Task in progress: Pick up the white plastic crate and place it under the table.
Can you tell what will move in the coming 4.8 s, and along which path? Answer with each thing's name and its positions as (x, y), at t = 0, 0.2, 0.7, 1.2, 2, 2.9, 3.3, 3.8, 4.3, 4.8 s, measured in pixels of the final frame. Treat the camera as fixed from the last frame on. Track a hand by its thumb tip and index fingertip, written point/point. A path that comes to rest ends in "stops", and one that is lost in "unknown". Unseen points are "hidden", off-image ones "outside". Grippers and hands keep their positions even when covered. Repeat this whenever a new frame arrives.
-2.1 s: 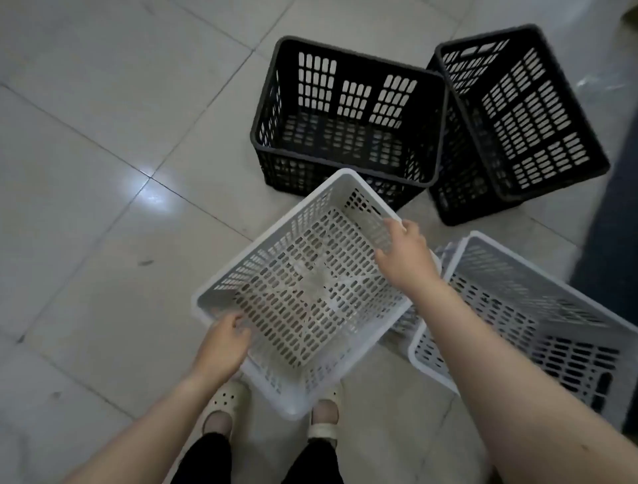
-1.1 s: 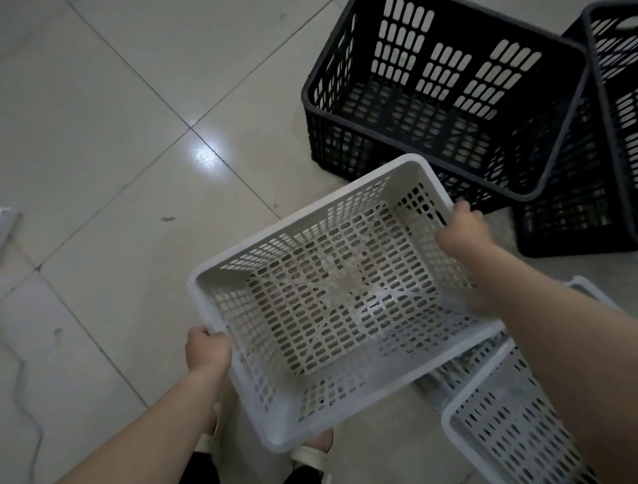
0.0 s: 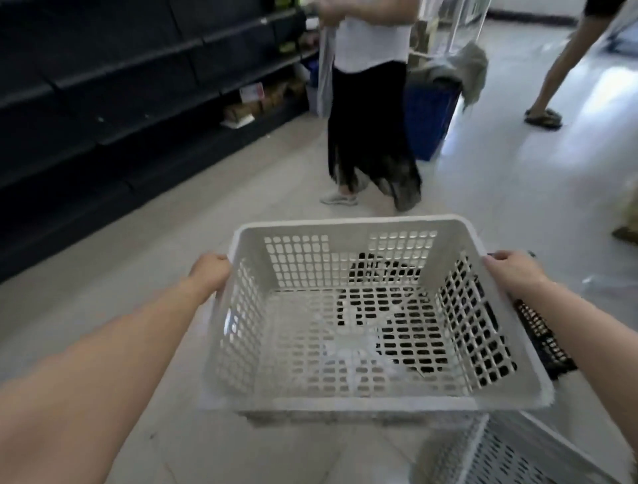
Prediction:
shallow white plastic crate: (364, 319) (388, 258) hidden hidden hidden hidden hidden hidden hidden hidden
left hand: (228, 270)/(237, 275) (216, 171)/(223, 170) outside unknown
right hand: (485, 261)/(482, 269) (600, 190)/(598, 203) unknown

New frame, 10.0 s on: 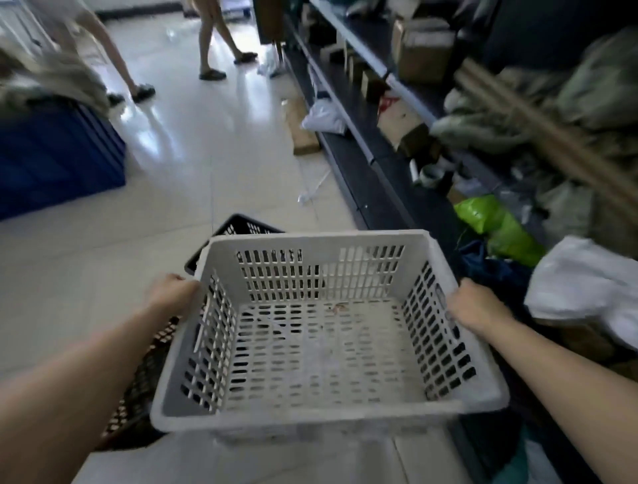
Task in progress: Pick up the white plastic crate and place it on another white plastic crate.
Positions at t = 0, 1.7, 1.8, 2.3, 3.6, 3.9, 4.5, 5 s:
deep white plastic crate: (329, 334) hidden hidden hidden hidden hidden outside hidden

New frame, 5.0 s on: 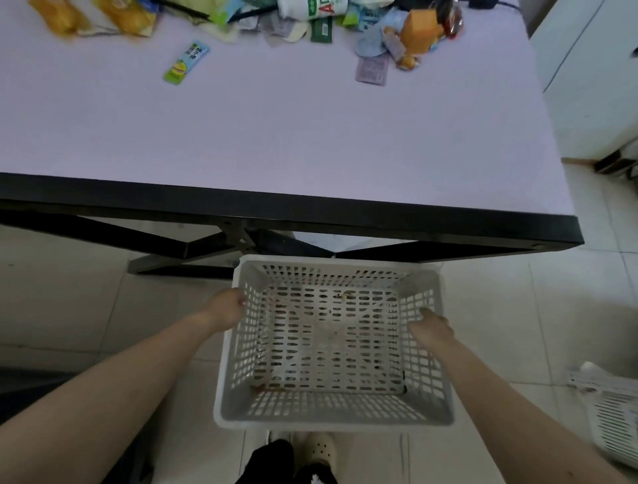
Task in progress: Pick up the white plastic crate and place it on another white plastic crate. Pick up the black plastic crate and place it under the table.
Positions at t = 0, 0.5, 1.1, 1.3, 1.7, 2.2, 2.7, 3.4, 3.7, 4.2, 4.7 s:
deep white plastic crate: (334, 341) (311, 412) stops
left hand: (240, 302)/(244, 298) (168, 278)/(184, 266) unknown
right hand: (407, 325)/(421, 308) (212, 299)/(218, 272) unknown

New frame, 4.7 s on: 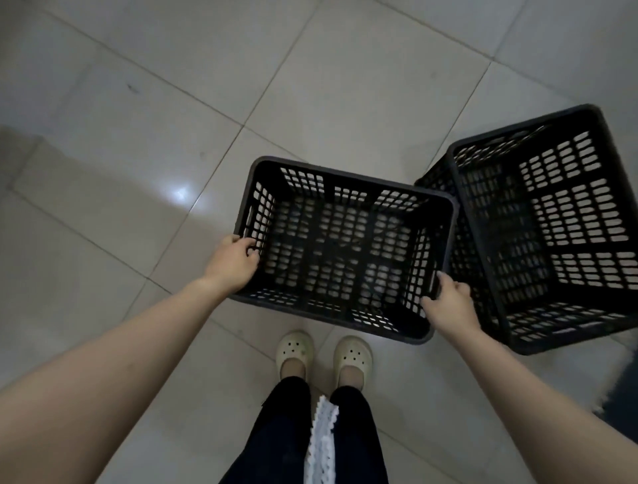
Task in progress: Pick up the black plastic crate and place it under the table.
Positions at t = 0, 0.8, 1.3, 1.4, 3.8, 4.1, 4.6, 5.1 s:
left hand: (253, 250)/(251, 240) (252, 256)/(241, 244) (262, 258)/(238, 235) (262, 260)/(238, 236) unknown
right hand: (423, 296)/(441, 271) (417, 285)/(440, 279) (414, 286)/(446, 276) (426, 287)/(447, 283) unknown

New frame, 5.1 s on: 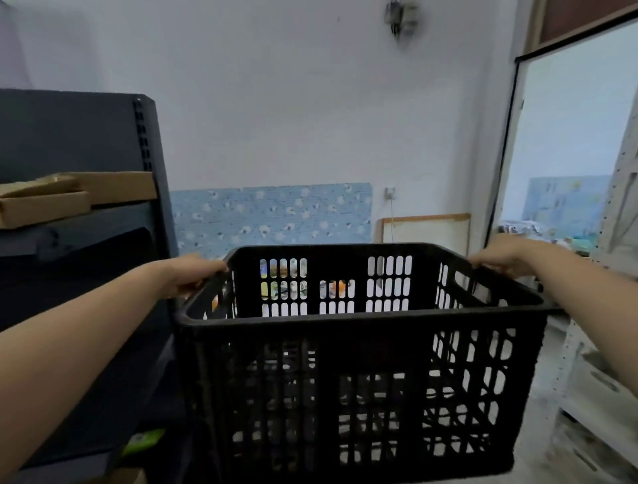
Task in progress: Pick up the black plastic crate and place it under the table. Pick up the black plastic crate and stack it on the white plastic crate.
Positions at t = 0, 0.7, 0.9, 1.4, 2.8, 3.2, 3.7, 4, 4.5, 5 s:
black plastic crate: (359, 359) (387, 320) (375, 329) (357, 339) (365, 346) (365, 346) hidden hidden hidden hidden
left hand: (228, 272)/(219, 286) (302, 288)/(299, 298) (300, 318)/(301, 325) (302, 350)/(303, 348) (310, 341)/(308, 341) (254, 431)/(245, 428) outside unknown
right hand: (477, 273)/(485, 271) (453, 278)/(455, 278) (434, 301)/(435, 301) (414, 336)/(414, 336) (365, 319)/(364, 320) (282, 409)/(276, 408) outside outside unknown

